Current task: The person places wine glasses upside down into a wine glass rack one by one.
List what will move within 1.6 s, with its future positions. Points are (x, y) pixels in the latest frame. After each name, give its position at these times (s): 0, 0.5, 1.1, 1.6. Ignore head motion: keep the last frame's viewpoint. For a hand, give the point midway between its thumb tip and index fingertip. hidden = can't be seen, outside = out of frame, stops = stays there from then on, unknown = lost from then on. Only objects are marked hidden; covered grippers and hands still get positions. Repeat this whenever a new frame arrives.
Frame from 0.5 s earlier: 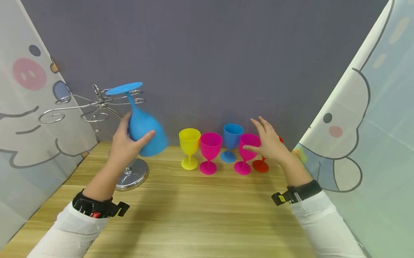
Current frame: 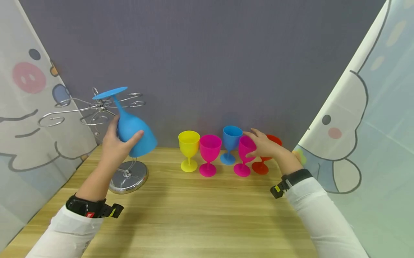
blue plastic wine glass: (133, 130) (125, 130) (116, 133) (110, 139)

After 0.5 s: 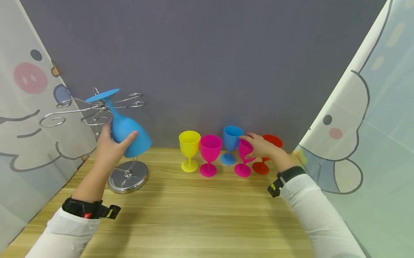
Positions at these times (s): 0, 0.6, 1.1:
blue plastic wine glass: (126, 130) (117, 133) (110, 140)
left hand: (116, 123) (108, 126) (99, 132)

